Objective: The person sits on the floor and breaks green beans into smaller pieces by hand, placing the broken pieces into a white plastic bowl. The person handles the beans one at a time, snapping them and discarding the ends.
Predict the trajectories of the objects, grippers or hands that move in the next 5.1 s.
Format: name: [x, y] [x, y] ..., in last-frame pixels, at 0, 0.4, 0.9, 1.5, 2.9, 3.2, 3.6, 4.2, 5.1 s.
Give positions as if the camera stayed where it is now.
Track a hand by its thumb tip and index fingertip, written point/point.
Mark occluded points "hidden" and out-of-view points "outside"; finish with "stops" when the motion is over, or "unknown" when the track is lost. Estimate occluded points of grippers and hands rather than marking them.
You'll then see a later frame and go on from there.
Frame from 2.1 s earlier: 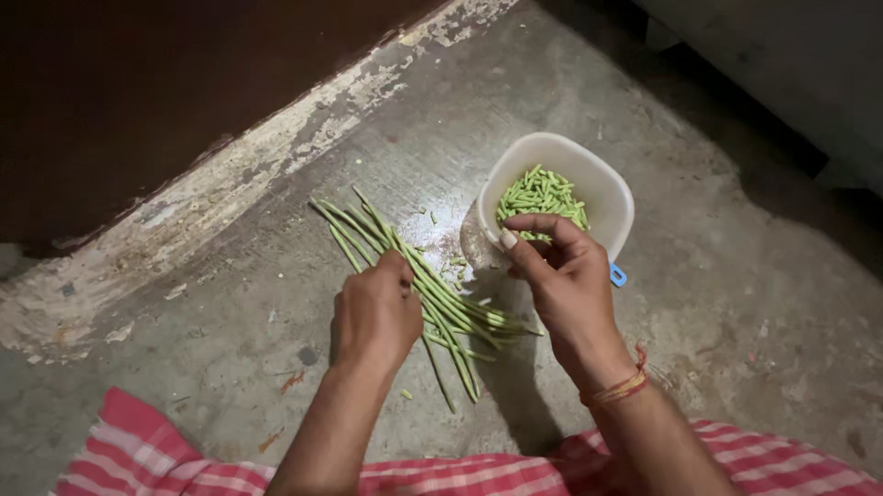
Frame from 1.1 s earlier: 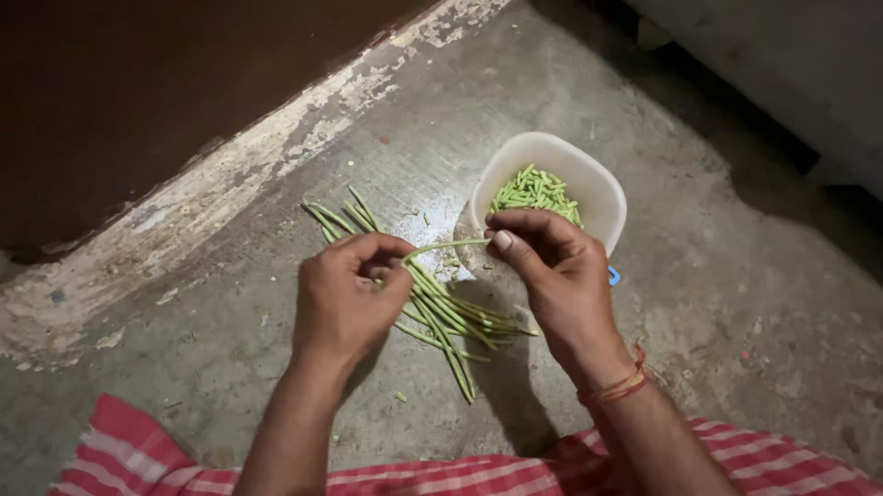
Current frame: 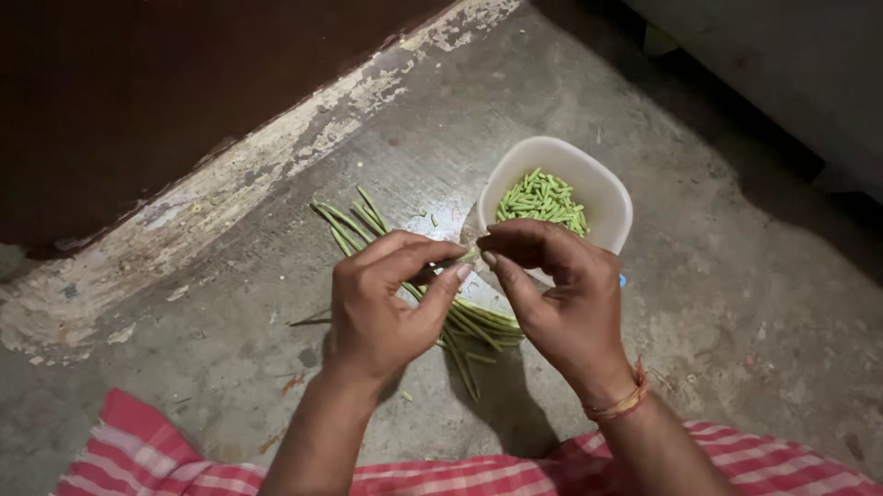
long green bean: [430, 271] [428, 278] [434, 276] [435, 281] [392, 259] [402, 273] [415, 285] [426, 284] [437, 282]
left hand: [460, 269]/[458, 244] [457, 272]/[456, 253] [453, 272]/[457, 256] [463, 276]/[457, 263] [430, 241]/[435, 230] [441, 254]/[442, 227] [458, 274]/[454, 264] [463, 266]/[465, 250] [471, 265]/[467, 246]
right hand: [495, 254]/[494, 229] [491, 276]/[476, 243] [477, 279]/[476, 241] [484, 266]/[521, 254] [472, 270]/[473, 251] [470, 273]/[463, 258] [480, 280]/[474, 261] [487, 268]/[488, 267] [500, 247]/[490, 250]

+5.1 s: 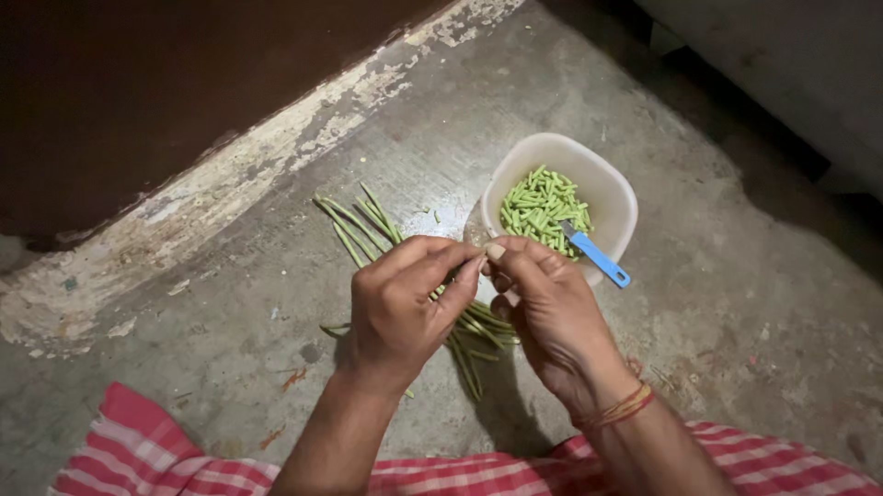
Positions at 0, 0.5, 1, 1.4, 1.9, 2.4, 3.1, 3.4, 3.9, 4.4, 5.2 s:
long green bean: [441, 281] [429, 277] [435, 280] [417, 276] [423, 279] [427, 284] [437, 287] [442, 290] [452, 261] [458, 260] [446, 279]
left hand: [476, 264]/[472, 246] [466, 258]/[460, 243] [471, 269]/[471, 252] [462, 257]/[460, 228] [460, 265]/[458, 224] [465, 273]/[464, 260] [467, 262]/[473, 246] [478, 269]/[479, 255] [461, 259]/[460, 223] [461, 265]/[461, 249] [466, 273]/[466, 255]
right hand: [505, 246]/[495, 250] [487, 260]/[479, 246] [515, 237]/[503, 234] [569, 214]/[569, 198] [490, 262]/[487, 252] [492, 280]/[482, 260] [495, 262]/[482, 260] [527, 232]/[518, 231] [568, 217]/[578, 189] [495, 253]/[493, 247] [486, 276]/[491, 261]

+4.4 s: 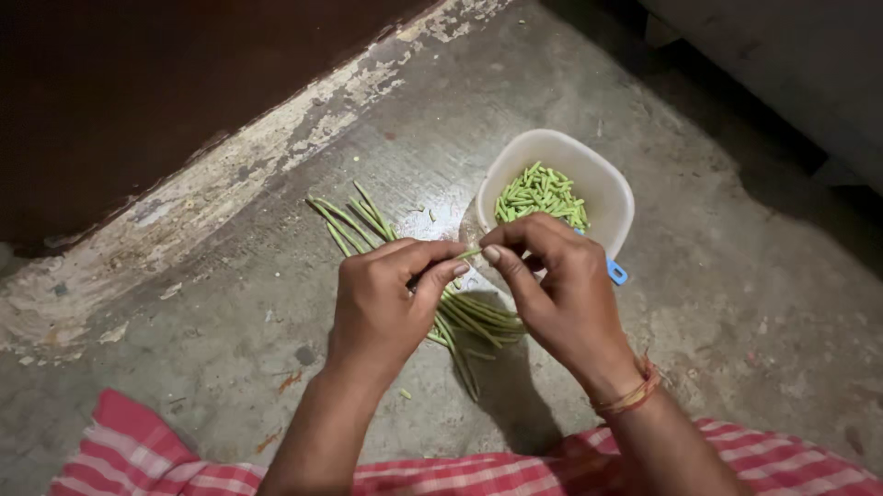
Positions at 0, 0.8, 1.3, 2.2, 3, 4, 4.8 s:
long green bean: [455, 258] [443, 277] [452, 285] [453, 261] [457, 262] [455, 277] [454, 262]
left hand: [458, 263]/[458, 246] [463, 270]/[463, 252] [472, 269]/[467, 255] [460, 261]/[455, 215] [461, 265]/[460, 252] [470, 273]/[462, 258] [466, 266]/[455, 217]
right hand: [492, 250]/[490, 245] [483, 273]/[488, 258] [499, 262]/[488, 258] [538, 225]/[530, 200] [495, 259]/[489, 246] [493, 267]/[487, 259] [546, 219]/[563, 182]

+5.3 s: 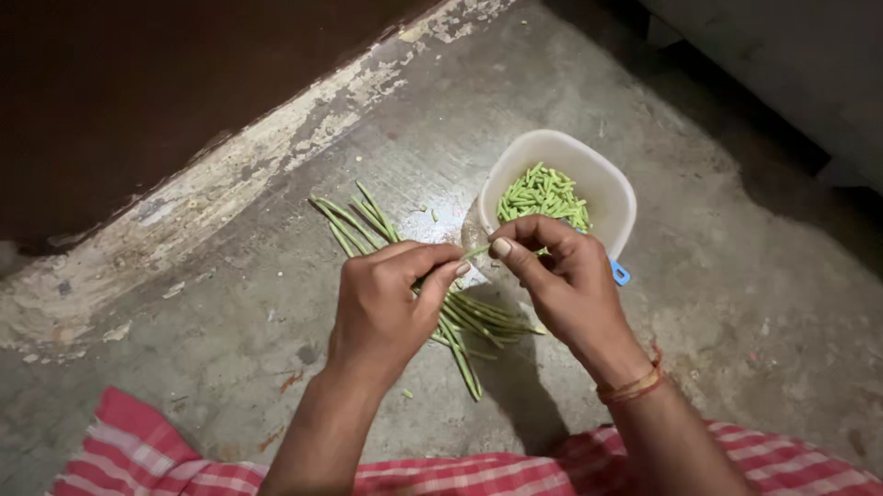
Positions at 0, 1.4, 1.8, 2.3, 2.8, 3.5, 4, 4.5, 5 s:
long green bean: [455, 259] [455, 286] [461, 265] [457, 263] [461, 273] [465, 275] [465, 256] stops
left hand: [455, 264]/[457, 250] [479, 273]/[477, 263] [460, 270]/[460, 237] [462, 268]/[458, 246] [463, 276]/[466, 258] [470, 270]/[469, 258] [470, 259]/[466, 242] [458, 264]/[461, 230] [459, 267]/[458, 257]
right hand: [498, 246]/[492, 244] [528, 235]/[517, 224] [563, 217]/[575, 187] [492, 260]/[489, 253] [491, 282]/[486, 258] [495, 261]/[481, 259] [562, 219]/[561, 206] [537, 230]/[531, 199] [496, 258]/[488, 248]

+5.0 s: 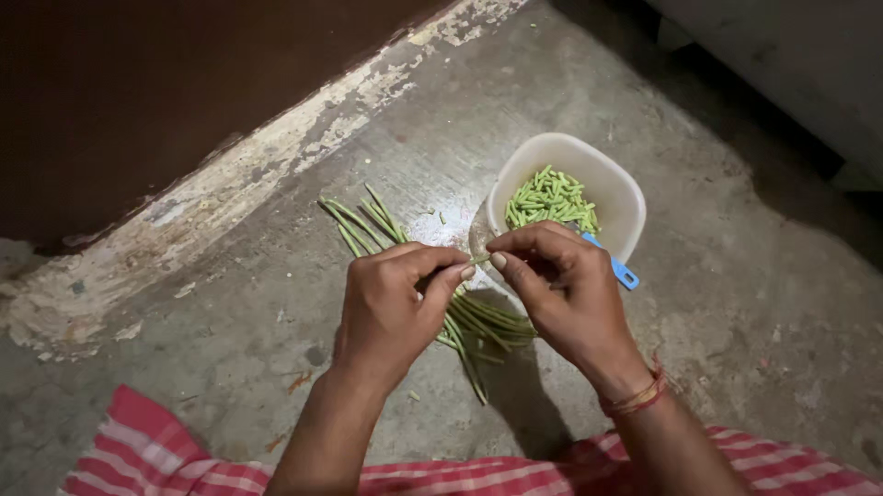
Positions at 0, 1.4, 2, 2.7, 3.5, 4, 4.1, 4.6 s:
left hand: [462, 267]/[461, 257] [470, 265]/[466, 247] [464, 258]/[464, 236] [469, 267]/[466, 232] [466, 272]/[469, 252] stops
right hand: [499, 259]/[491, 248] [502, 254]/[488, 250] [579, 208]/[579, 191] [491, 268]/[485, 254] [488, 278]/[487, 258] [496, 261]/[489, 256] [492, 260]/[483, 252] [487, 279]/[490, 259]

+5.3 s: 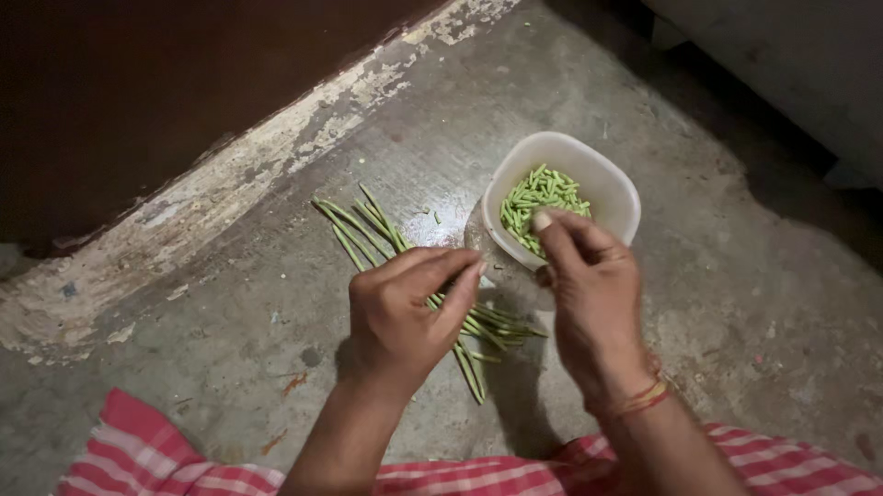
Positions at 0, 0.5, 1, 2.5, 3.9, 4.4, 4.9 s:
left hand: [474, 274]/[473, 253] [461, 266]/[458, 215] [460, 267]/[463, 253] [488, 275]/[476, 261] [455, 263]/[457, 241] [460, 267]/[460, 247] [459, 269]/[459, 251]
right hand: [548, 225]/[538, 216] [503, 252]/[495, 231] [494, 270]/[483, 255] [504, 262]/[497, 263] [496, 262]/[490, 252] [494, 261]/[486, 257] [488, 267]/[481, 256]

